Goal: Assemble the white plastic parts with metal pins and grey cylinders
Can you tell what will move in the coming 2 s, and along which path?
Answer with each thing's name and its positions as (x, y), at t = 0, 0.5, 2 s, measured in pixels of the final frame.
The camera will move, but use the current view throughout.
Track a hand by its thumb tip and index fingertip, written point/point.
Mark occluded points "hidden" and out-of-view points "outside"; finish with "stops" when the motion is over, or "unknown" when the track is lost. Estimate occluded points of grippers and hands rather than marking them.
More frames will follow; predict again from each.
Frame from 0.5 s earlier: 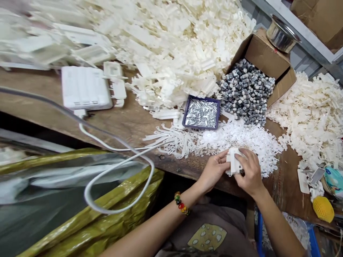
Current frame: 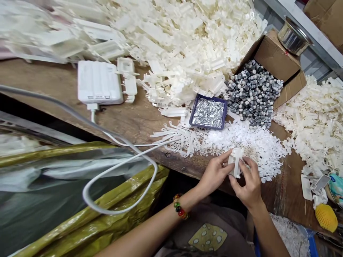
white plastic housing: (232, 163) (229, 169) (219, 167)
white plastic cover piece: (237, 161) (237, 163) (224, 157)
left hand: (236, 165)/(238, 149) (238, 172)/(240, 157) (224, 169)/(227, 158)
right hand: (232, 176)/(239, 160) (241, 166)/(240, 166) (224, 166)/(225, 169)

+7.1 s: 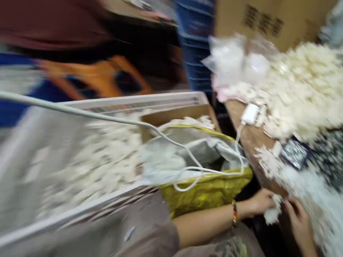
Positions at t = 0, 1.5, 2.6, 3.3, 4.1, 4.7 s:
white plastic housing: hidden (281, 204) (310, 237) (299, 201) stops
right hand: (281, 189)/(281, 186) (290, 201)/(289, 206) outside (329, 182)/(324, 179) (305, 203)/(300, 198) (307, 198)/(304, 199)

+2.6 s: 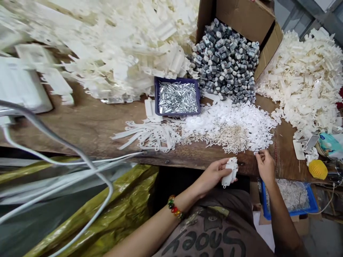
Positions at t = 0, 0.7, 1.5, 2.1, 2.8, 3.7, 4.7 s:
white plastic housing: (230, 172) (209, 157) stops
left hand: (234, 172)/(236, 161) (214, 155)/(216, 146) (210, 154)/(213, 146) stops
right hand: (258, 154)/(258, 155) (231, 111)/(228, 111) (214, 152)/(208, 152) (214, 147)/(214, 149) (219, 133)/(220, 134) (213, 147)/(212, 152) (214, 149)/(210, 151)

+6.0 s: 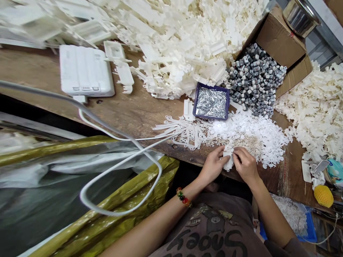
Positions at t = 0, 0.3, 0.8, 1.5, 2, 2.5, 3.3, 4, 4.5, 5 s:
white plastic housing: (228, 158) (230, 160) (230, 158) (251, 175) (254, 174) (253, 173) (244, 142) (250, 131) (253, 141) (256, 144)
small grey cylinder: hidden hidden hidden hidden hidden hidden hidden (261, 128) (257, 139) (260, 142)
left hand: (232, 157)/(231, 152) (234, 158)/(233, 150) (233, 158)/(234, 148) (253, 175)/(255, 165) (256, 177)/(259, 167) (256, 175)/(259, 165) (248, 141)/(245, 130) (253, 135)/(249, 124) (258, 141)/(255, 134) (260, 146)/(259, 136)
right hand: (236, 155)/(230, 155) (246, 137)/(244, 138) (237, 150)/(236, 152) (267, 164)/(266, 166) (263, 168)/(263, 167) (258, 166)/(255, 167) (256, 117)/(254, 114) (260, 131)/(259, 125) (287, 131)/(282, 133) unknown

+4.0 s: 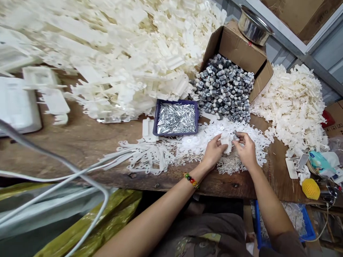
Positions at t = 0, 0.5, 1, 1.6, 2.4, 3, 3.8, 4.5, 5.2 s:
white plastic housing: (227, 142) (229, 152) (234, 154) (226, 156) (223, 164) (216, 166) (207, 172) (204, 168) (201, 167)
small grey cylinder: (236, 137) (233, 149) (238, 152) hidden hidden hidden (213, 176) hidden hidden
white plastic cover piece: hidden hidden hidden (232, 159) (228, 158) (219, 158) (211, 163) (206, 161) (199, 160)
left hand: (229, 146)/(226, 135) (234, 151)/(231, 144) (237, 157)/(237, 145) (228, 157)/(228, 142) (225, 169)/(230, 152) (219, 171)/(223, 151) (207, 176)/(218, 154) (205, 179)/(208, 157) (203, 174)/(206, 156)
right hand: (235, 140)/(235, 134) (265, 134)/(261, 137) unknown

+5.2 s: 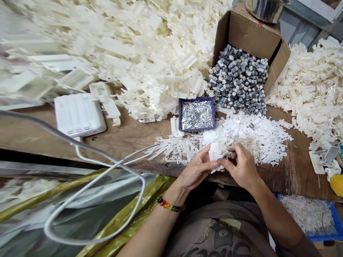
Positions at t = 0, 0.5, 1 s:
white plastic housing: (218, 156) (200, 163) (85, 212)
white plastic cover piece: (216, 150) (201, 156) hidden
left hand: (220, 163)/(222, 146) (204, 170)/(205, 148) (79, 226)/(83, 201)
right hand: (219, 159)/(225, 156) (210, 164)/(210, 163) (166, 115)/(167, 120)

